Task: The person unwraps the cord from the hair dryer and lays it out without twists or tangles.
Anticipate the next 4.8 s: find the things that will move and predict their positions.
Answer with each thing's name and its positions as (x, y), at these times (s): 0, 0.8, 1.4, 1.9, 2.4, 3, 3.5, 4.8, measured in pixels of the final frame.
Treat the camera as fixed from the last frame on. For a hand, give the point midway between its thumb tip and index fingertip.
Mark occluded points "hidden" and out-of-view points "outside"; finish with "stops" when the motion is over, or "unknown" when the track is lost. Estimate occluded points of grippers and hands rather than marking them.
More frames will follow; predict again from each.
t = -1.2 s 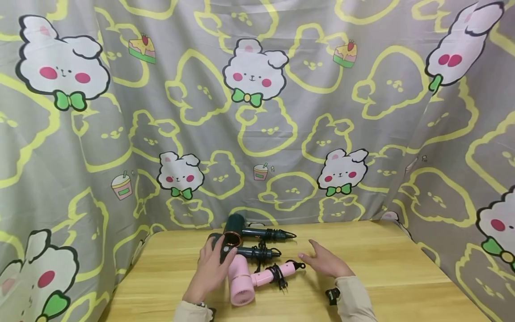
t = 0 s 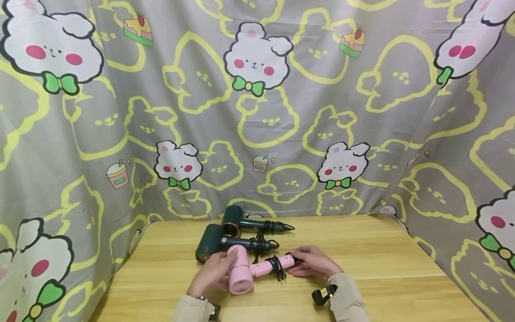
pink hair dryer with black cord: (253, 271) (252, 259) (253, 245) (250, 244) (250, 245) (249, 248) (249, 248) (252, 252)
left hand: (231, 255) (231, 242) (234, 229) (230, 226) (240, 234) (242, 245) (244, 248) (250, 254)
right hand: (290, 256) (291, 252) (291, 243) (287, 241) (287, 240) (287, 242) (286, 243) (293, 241)

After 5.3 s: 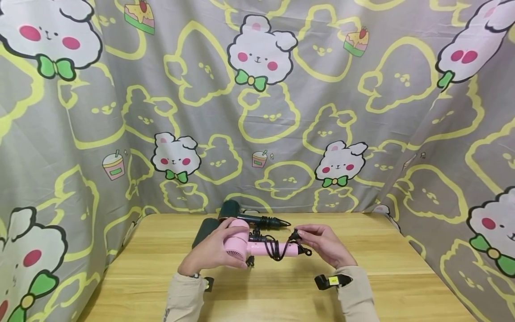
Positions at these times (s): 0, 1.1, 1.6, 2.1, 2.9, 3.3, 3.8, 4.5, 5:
pink hair dryer with black cord: (250, 248) (247, 245) (243, 242) (238, 239) (238, 239) (243, 242) (245, 243) (243, 243) (240, 242)
left hand: (248, 250) (245, 247) (240, 243) (233, 240) (233, 240) (239, 242) (241, 243) (239, 244) (236, 243)
right hand: (296, 233) (278, 252) (262, 270) (257, 275) (271, 252) (281, 244) (294, 232) (297, 223) (288, 234)

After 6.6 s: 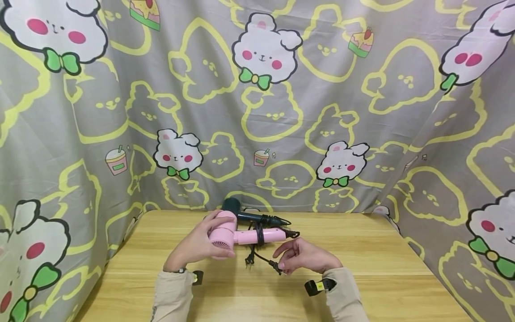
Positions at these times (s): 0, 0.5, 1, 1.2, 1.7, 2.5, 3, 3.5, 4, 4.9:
right hand: (277, 264) (288, 252) (297, 234) (300, 227) (302, 219) (293, 229) (284, 250) (289, 261) (290, 255) (301, 232)

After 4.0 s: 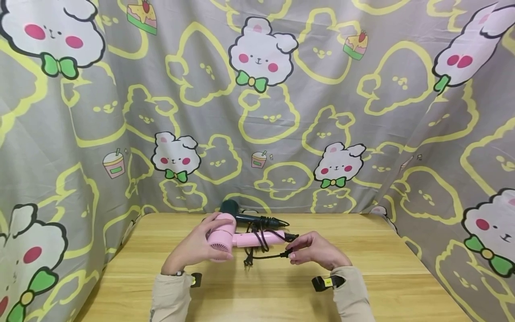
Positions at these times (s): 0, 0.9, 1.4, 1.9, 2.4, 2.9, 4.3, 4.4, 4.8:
right hand: (288, 256) (299, 233) (306, 219) (308, 214) (297, 223) (292, 241) (302, 244) (302, 242) (303, 230)

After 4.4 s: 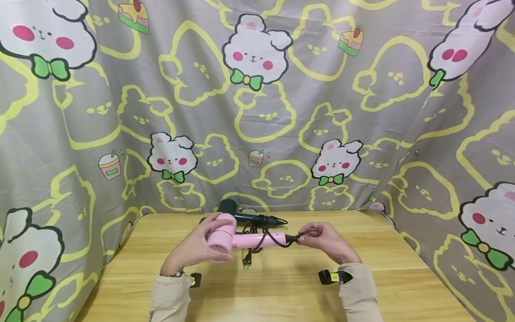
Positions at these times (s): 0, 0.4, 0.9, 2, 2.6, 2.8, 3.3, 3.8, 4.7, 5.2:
right hand: (300, 240) (300, 229) (300, 219) (292, 229) (292, 234) (294, 236) (289, 243) (289, 253) (296, 245) (298, 227)

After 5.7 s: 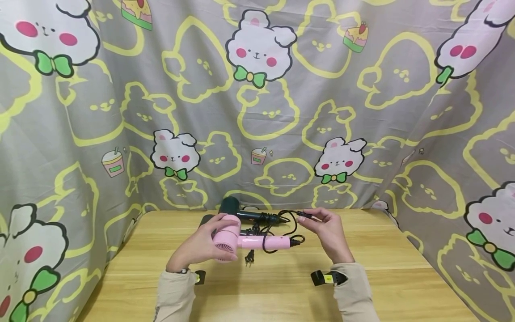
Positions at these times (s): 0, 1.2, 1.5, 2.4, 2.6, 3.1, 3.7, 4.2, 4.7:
pink hair dryer with black cord: (242, 241) (244, 244) (243, 242) (238, 234) (238, 234) (236, 233) (240, 240) (227, 252) (205, 273)
left hand: (238, 241) (239, 244) (238, 242) (231, 235) (230, 234) (228, 233) (233, 240) (219, 252) (197, 271)
right hand: (301, 216) (289, 228) (274, 255) (265, 280) (274, 268) (298, 244) (324, 204) (389, 195) (440, 218)

